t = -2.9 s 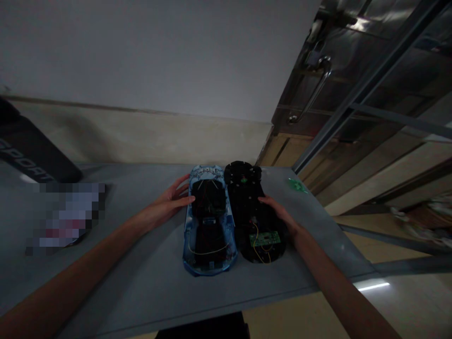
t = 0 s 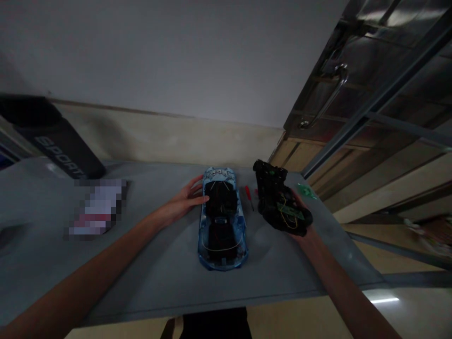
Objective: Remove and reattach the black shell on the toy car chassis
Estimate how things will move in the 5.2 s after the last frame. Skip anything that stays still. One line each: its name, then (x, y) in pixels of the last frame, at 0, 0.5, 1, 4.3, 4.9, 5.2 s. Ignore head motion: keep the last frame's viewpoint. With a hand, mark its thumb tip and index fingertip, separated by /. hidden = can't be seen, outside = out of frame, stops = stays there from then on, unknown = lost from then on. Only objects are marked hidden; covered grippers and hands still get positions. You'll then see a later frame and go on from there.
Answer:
black toy car chassis: (280, 198) (287, 197) hidden (223, 219) stops
right hand: (285, 189)/(277, 191) (300, 186)/(278, 183) unknown

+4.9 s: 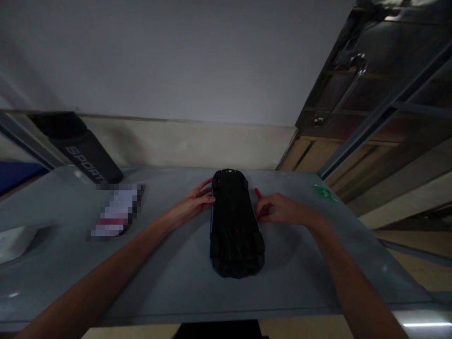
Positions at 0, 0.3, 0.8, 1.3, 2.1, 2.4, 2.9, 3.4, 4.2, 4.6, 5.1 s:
right hand: (255, 223)/(257, 223) (255, 221)/(257, 221) (252, 210)/(256, 214) (246, 206)/(250, 209) (248, 198)/(254, 203) (251, 200)/(257, 201) (255, 217)/(255, 218) (256, 216)/(255, 218) (247, 207)/(251, 206) (259, 189)/(264, 195) (270, 202)/(270, 203)

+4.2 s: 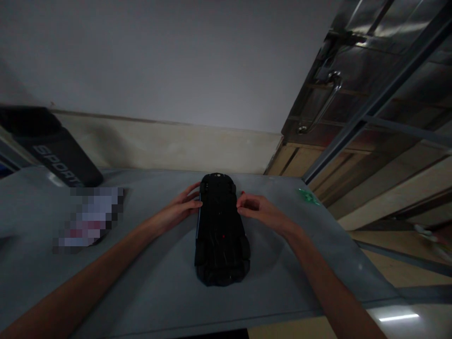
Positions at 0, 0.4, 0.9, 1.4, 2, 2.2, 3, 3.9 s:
right hand: (234, 211)/(239, 211) (246, 193)/(251, 199) (257, 206)/(257, 207) (259, 199)/(260, 203) (204, 212)/(201, 213) (203, 210)/(199, 212) (243, 191)/(241, 191) (247, 191)/(251, 184)

